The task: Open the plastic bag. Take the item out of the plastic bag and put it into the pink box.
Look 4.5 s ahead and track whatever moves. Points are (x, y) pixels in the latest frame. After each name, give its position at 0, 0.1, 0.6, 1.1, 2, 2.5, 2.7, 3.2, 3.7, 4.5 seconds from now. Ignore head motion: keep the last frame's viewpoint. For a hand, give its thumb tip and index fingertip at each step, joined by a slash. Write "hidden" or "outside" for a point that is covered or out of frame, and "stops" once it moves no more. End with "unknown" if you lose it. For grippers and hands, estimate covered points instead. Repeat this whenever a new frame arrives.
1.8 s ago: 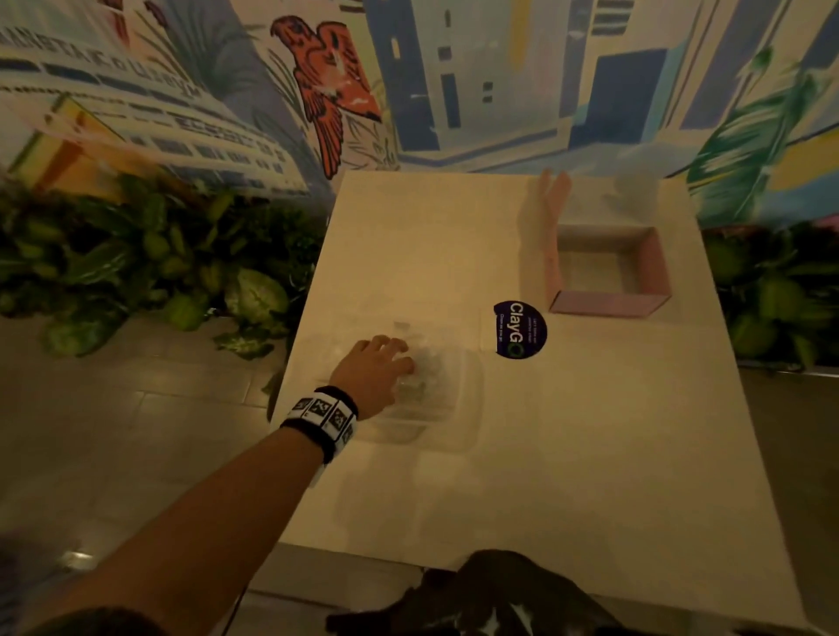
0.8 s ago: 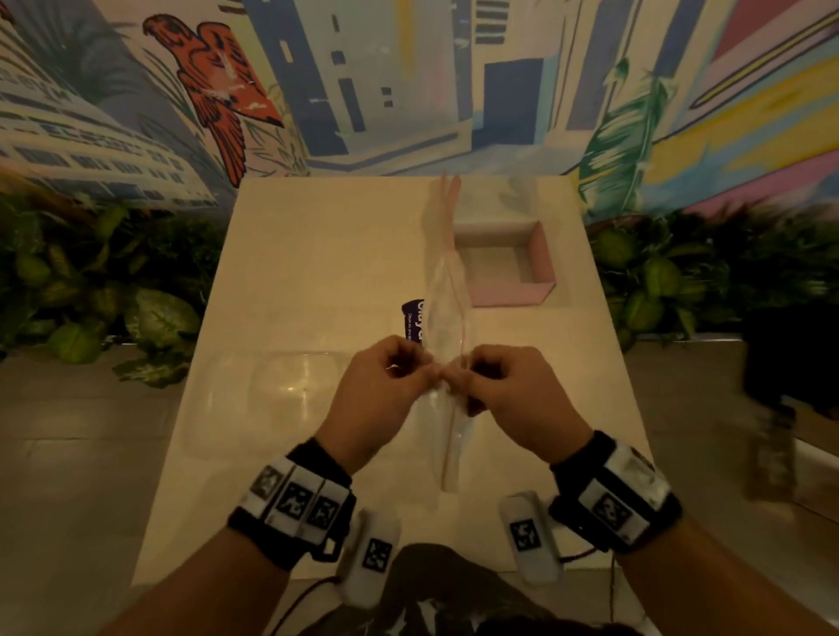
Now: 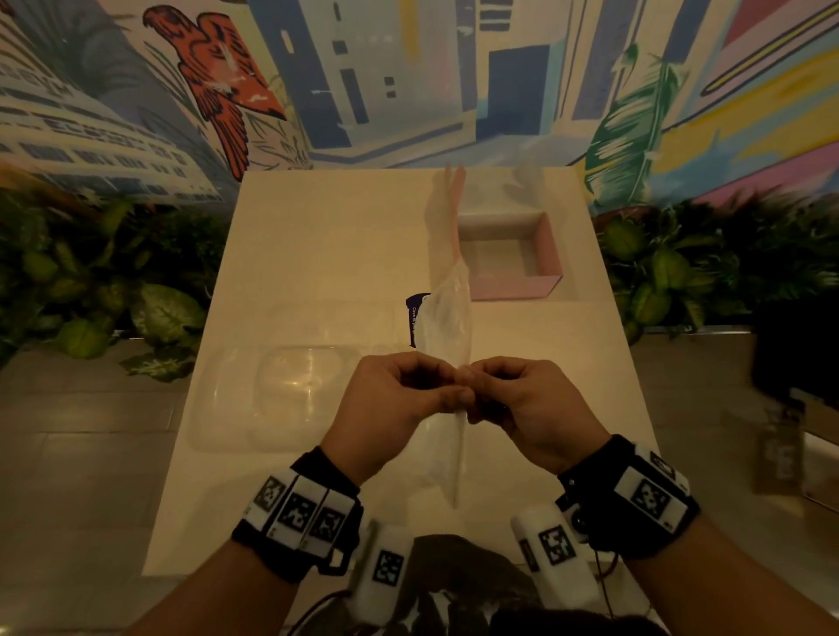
clear plastic zip bag: (443, 374) (443, 376) (460, 387) (452, 407) (453, 404) (444, 408) (445, 432) (440, 419) (466, 446) (459, 418)
left hand: (460, 395)/(455, 378) (453, 395)/(455, 389) (407, 386)/(401, 387) (407, 361)/(403, 375) (430, 408)/(413, 407) (405, 397)/(419, 386) (407, 406)/(408, 425) (409, 386)/(404, 387) (432, 402)/(430, 379) (398, 408)/(418, 395)
right hand: (470, 374)/(457, 380) (469, 384)/(458, 394) (537, 361)/(525, 355) (497, 369)/(492, 384) (496, 347)/(489, 359) (501, 419)/(481, 421) (500, 391)/(477, 377) (465, 400)/(478, 416) (480, 393)/(479, 396) (507, 395)/(499, 369)

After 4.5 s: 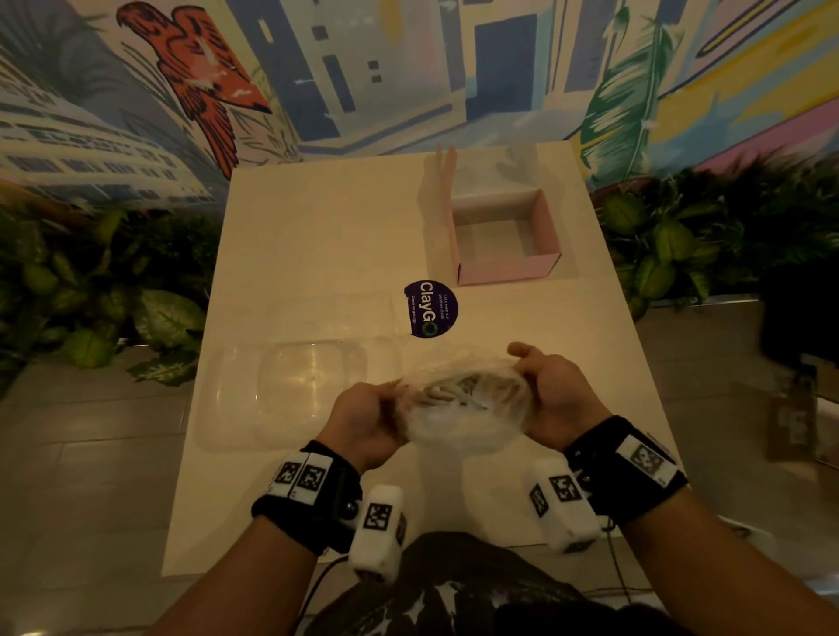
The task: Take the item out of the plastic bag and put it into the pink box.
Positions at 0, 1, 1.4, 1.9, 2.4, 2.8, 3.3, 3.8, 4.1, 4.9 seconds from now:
clear plastic zip bag: (463, 404) (447, 389) (457, 343) (424, 389) (420, 405) (406, 409) (409, 357) (410, 335) (416, 341) (457, 350)
bunch of white tea bags: hidden hidden hidden hidden hidden hidden (472, 290) (489, 207) (473, 249) (478, 246)
left hand: (401, 398)/(421, 383) (391, 409)/(420, 338) (361, 387)/(348, 320) (360, 344)/(419, 342) (362, 337)/(413, 356) (366, 344)/(408, 361) (371, 330)/(414, 319) (390, 322)/(395, 306) (385, 324)/(391, 312) (422, 332)/(455, 337)
right hand: (510, 377)/(500, 352) (514, 424)/(484, 351) (492, 391)/(499, 296) (442, 364)/(442, 350) (438, 379)/(422, 383) (400, 389)/(397, 383) (475, 282)/(458, 270) (478, 207)/(485, 195) (468, 254)/(477, 246) (472, 374)/(452, 332)

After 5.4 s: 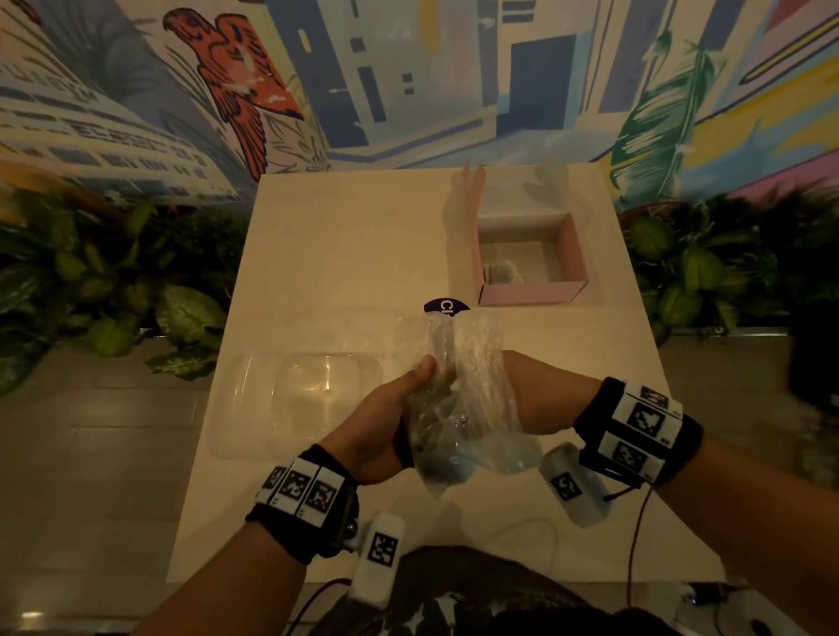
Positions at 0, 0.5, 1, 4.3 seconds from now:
clear plastic zip bag: (463, 397) (462, 384) (473, 337) (461, 398)
bunch of white tea bags: hidden hidden (522, 298) (549, 268)
left hand: (434, 362)/(469, 380) (429, 347)/(467, 365) (426, 317)/(469, 300) (424, 327)/(466, 351)
right hand: (461, 417)/(449, 398) (477, 399)/(462, 396) (515, 312)/(507, 284) (452, 428)/(447, 440)

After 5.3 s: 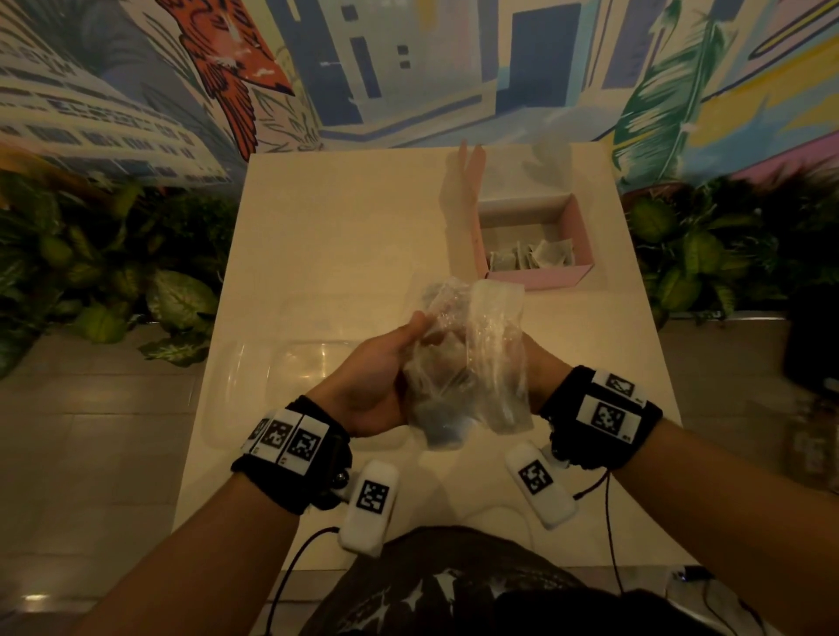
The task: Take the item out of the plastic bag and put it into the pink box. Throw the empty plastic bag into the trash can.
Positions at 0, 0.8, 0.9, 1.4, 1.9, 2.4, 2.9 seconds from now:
clear plastic zip bag: (468, 363) (452, 359) (450, 343) (452, 353) (459, 336) (538, 291) (497, 346)
bunch of white tea bags: (442, 367) (505, 333) (513, 328) (538, 197) (524, 222) stops
left hand: (425, 318)/(466, 336) (406, 320)/(439, 319) (392, 315)/(424, 313) (389, 328)/(427, 321) (430, 334)/(423, 311) (520, 344)/(519, 312) (521, 379)/(538, 321)
right hand: (466, 349)/(457, 341) (458, 385)/(447, 374) (486, 336)/(478, 329) (542, 187)/(547, 192) (536, 185)/(536, 201) (549, 302)/(545, 282) (550, 418)/(504, 368)

